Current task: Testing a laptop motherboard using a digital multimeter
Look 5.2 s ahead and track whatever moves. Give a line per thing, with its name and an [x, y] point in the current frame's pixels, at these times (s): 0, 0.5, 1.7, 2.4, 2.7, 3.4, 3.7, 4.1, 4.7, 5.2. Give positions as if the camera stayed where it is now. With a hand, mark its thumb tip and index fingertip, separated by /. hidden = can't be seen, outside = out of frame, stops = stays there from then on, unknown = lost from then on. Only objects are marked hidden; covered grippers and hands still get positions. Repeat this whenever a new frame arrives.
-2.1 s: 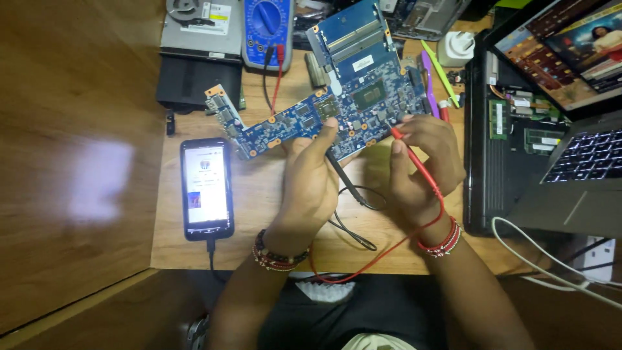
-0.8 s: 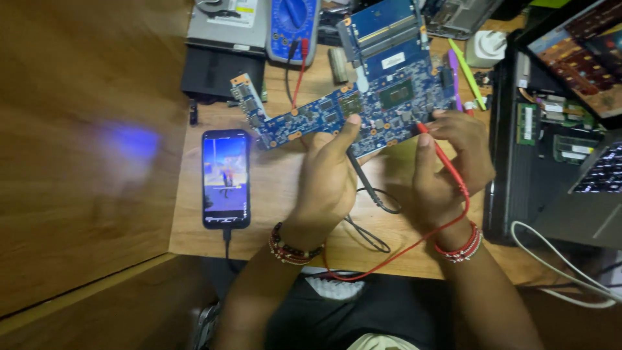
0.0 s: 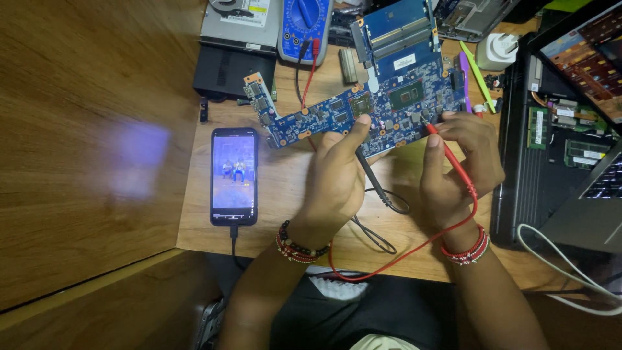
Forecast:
left hand: [366, 114]/[366, 118] [362, 122]/[364, 122] [361, 120]/[356, 129] [365, 107]/[357, 120] [366, 103]/[358, 117] [365, 109]/[361, 119] [364, 114]/[359, 123] [364, 114]/[359, 123] [366, 111]/[364, 118] [366, 110]/[362, 119]

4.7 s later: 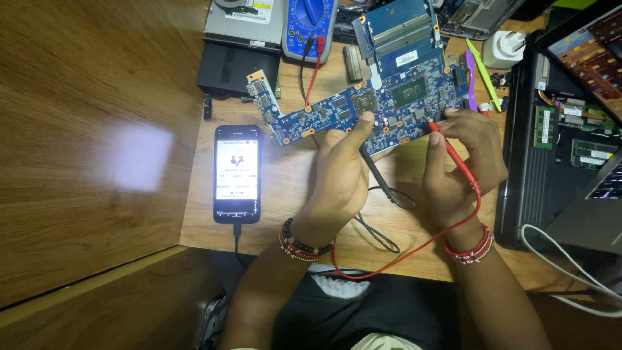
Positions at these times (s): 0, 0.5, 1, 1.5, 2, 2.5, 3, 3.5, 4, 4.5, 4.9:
left hand: [369, 108]/[368, 116] [370, 108]/[366, 117] [370, 106]/[365, 115] [371, 104]/[367, 111] [370, 104]/[363, 117] [367, 112]/[364, 120] [364, 118]/[360, 124] [363, 119]/[359, 125] [373, 97]/[364, 111] stops

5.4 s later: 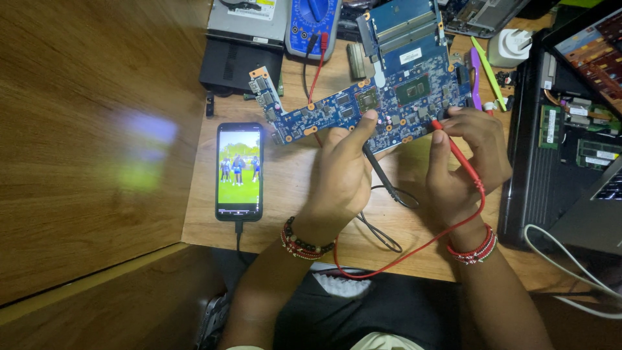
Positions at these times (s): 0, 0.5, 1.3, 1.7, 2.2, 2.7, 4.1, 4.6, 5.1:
left hand: [371, 105]/[366, 116] [372, 111]/[377, 103] [371, 111]/[374, 110] [373, 111]/[370, 122] [374, 113]/[376, 103] [374, 112]/[376, 98] [372, 112]/[373, 109] [374, 112]/[377, 96] [373, 111]/[375, 100]

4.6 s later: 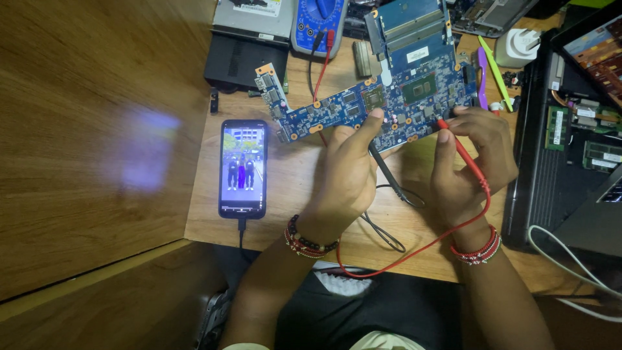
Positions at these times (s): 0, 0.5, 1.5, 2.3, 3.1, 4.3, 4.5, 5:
left hand: [380, 110]/[383, 94] [379, 109]/[381, 97] [379, 110]/[378, 96] [379, 110]/[382, 96] [379, 111]/[381, 102] [377, 109]/[381, 106] [378, 109]/[385, 98] [378, 113]/[376, 126]

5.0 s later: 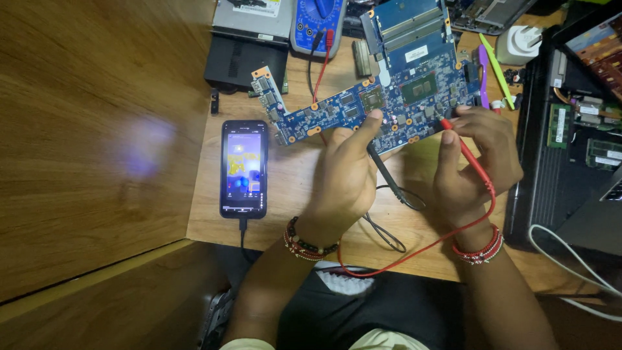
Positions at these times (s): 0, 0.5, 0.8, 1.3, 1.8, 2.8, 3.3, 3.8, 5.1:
blue laptop motherboard: [396, 92] [392, 96] [385, 92] [381, 90] [378, 89] [373, 86] [380, 88] [388, 91] [386, 91]
red multimeter probe: [467, 154] [472, 158] [482, 158] [475, 154] [485, 166] [477, 157] [503, 158] [493, 155] [488, 153]
black multimeter probe: [385, 172] [388, 174] [391, 161] [380, 163] [371, 164] [368, 164] [370, 170] [373, 172] [377, 172]
left hand: [376, 111]/[375, 124] [371, 164]/[363, 110] [348, 98]/[363, 106] [339, 97]/[358, 101] [335, 98]/[345, 87] [331, 94]/[342, 84] [336, 94]/[345, 87] [340, 93]/[347, 103] [348, 97]/[343, 133]
right hand: [454, 128]/[453, 130] [460, 138]/[462, 134] [472, 143]/[479, 135] [465, 131]/[475, 134] [470, 138]/[479, 138] [460, 130]/[469, 130] [484, 140]/[500, 131] [467, 129]/[484, 124] [470, 131]/[480, 127]

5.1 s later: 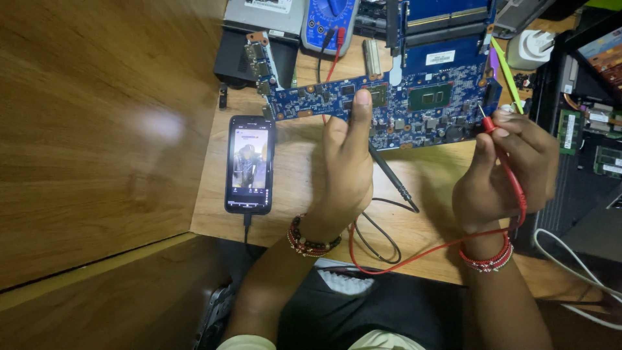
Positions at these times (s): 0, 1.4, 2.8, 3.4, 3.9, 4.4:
left hand: [363, 97]/[357, 134] [363, 97]/[367, 113] [362, 96]/[369, 125] [361, 93]/[368, 122] [362, 95]/[356, 130] [363, 96]/[355, 135]

